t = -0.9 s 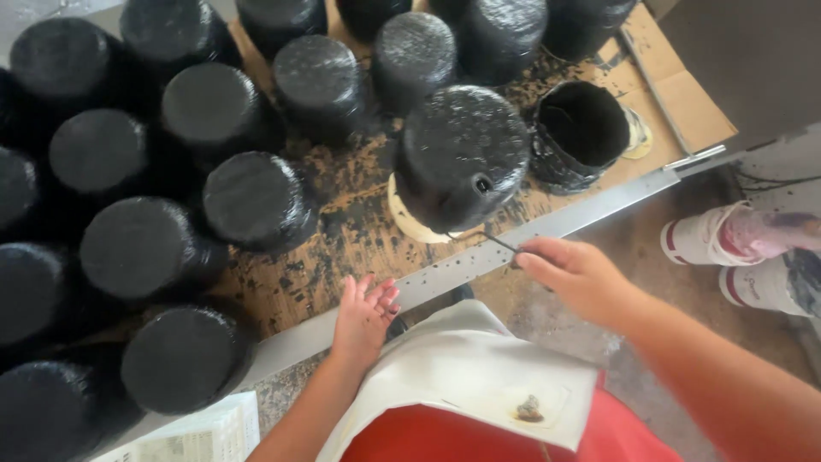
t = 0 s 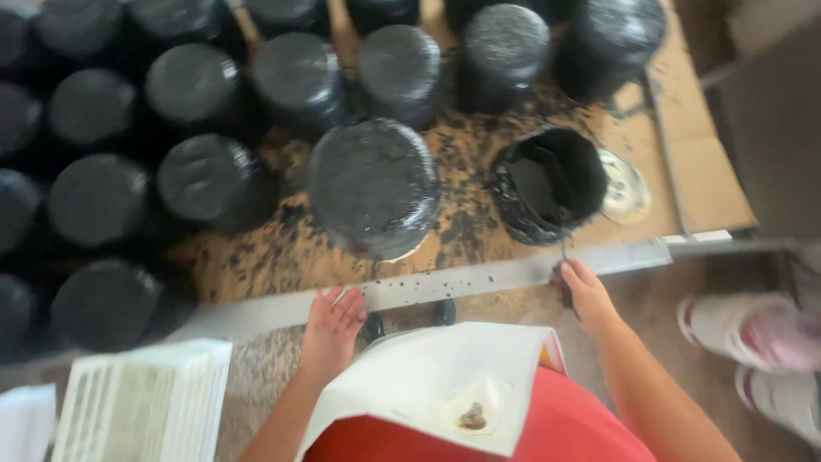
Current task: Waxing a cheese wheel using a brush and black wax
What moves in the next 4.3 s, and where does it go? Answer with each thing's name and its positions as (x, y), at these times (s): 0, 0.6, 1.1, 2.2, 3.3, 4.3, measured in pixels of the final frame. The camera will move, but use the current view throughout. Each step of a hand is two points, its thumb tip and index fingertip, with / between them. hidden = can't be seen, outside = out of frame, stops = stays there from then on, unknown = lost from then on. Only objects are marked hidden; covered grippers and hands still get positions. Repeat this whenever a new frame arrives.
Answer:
black waxed cheese wheel: (373, 187) (373, 187) (373, 187) (342, 213) (246, 282) (251, 275)
left hand: (318, 295)/(342, 289) (295, 241)/(319, 229) (285, 234)/(320, 224) (272, 248)/(306, 240) (193, 304)/(221, 296) (214, 315)/(224, 301)
right hand: (563, 264)/(555, 267) (577, 282)/(569, 279) (496, 192)/(481, 191) (406, 198)/(387, 213) (301, 260)/(291, 264) (311, 252)/(300, 254)

